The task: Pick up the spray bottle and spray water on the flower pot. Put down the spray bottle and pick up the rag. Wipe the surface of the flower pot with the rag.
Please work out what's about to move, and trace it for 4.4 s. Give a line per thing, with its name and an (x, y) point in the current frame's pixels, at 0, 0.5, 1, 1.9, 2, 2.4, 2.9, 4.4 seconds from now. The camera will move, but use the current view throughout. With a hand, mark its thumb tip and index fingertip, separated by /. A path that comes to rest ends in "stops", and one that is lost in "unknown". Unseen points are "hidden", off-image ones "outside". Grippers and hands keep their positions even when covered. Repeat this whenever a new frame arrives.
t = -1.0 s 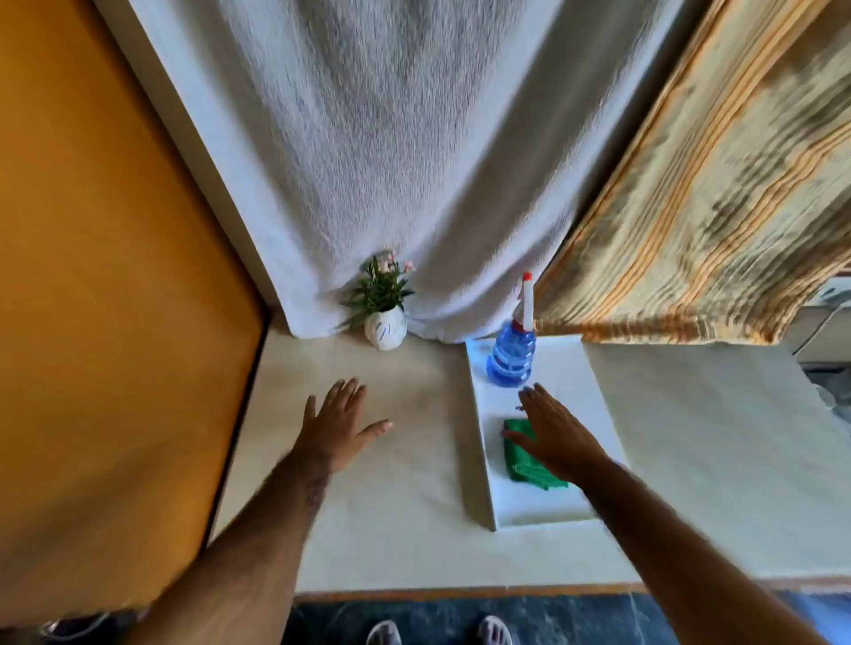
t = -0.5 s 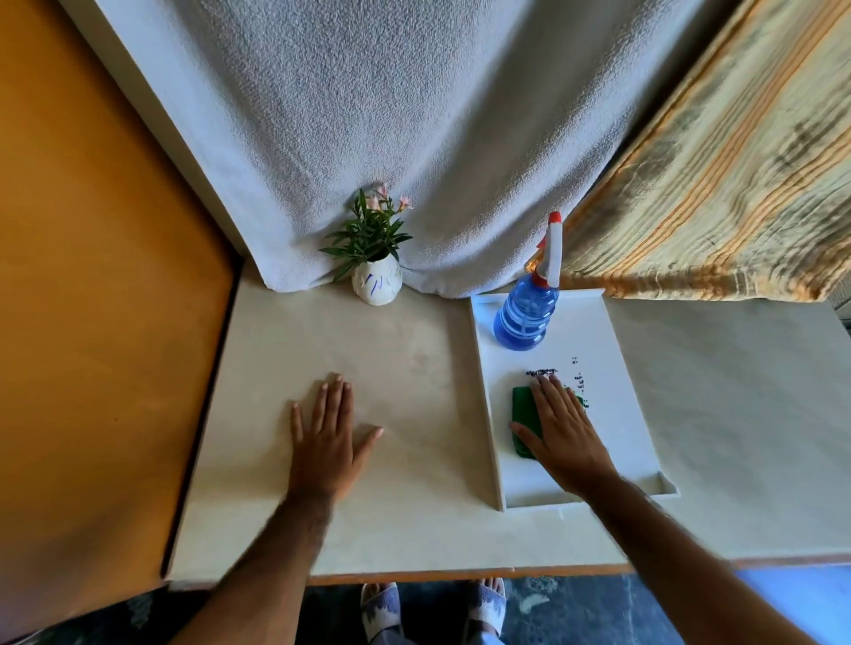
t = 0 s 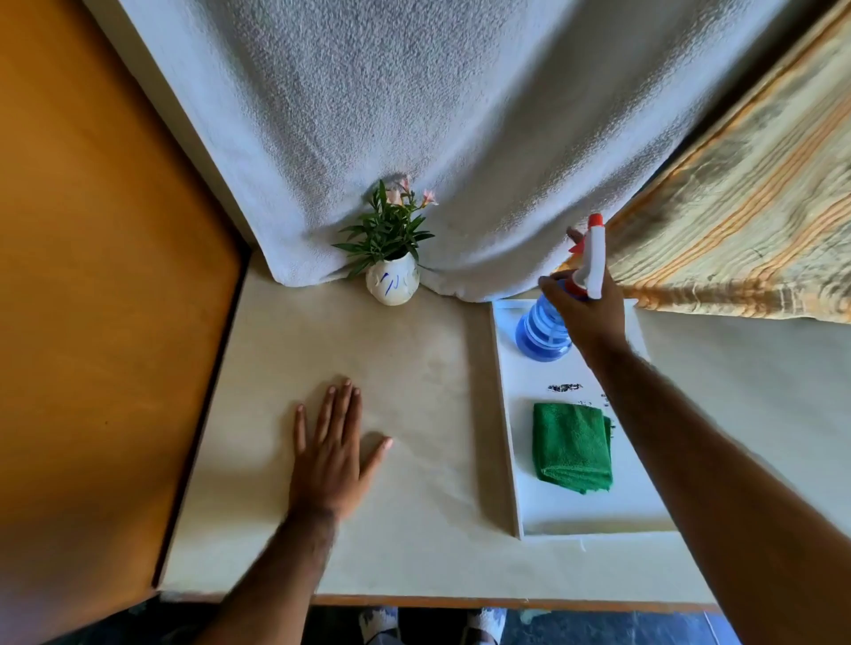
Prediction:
blue spray bottle: (556, 314) (460, 384) (435, 386) (553, 311) (553, 313) (561, 317) stops
folded green rag: (572, 447) (572, 447) (572, 447) (572, 447) (572, 447) (572, 447) (569, 441) (389, 327)
right hand: (543, 281)/(564, 239) (426, 339)/(417, 320) (388, 318)/(403, 331) (560, 264)/(569, 241) (550, 266)/(563, 248) (542, 319)/(602, 283) (561, 479)/(558, 418) (394, 337)/(377, 314)

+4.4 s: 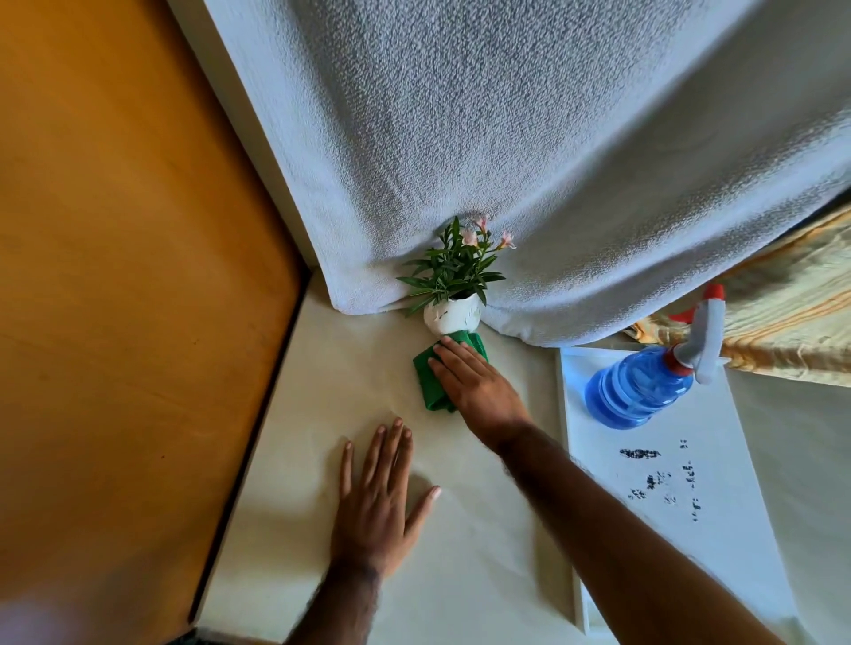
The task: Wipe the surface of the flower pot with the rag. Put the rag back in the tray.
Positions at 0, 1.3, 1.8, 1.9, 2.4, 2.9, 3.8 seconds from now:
folded green rag: (449, 371) (452, 348) (459, 372) (459, 370) (443, 352) (434, 369) (650, 513)
right hand: (452, 380)/(437, 354) (462, 354)/(440, 336) (474, 379)/(451, 356) (484, 384)/(453, 356) (453, 357)/(433, 343) (452, 388)/(426, 354) (674, 567)/(641, 490)

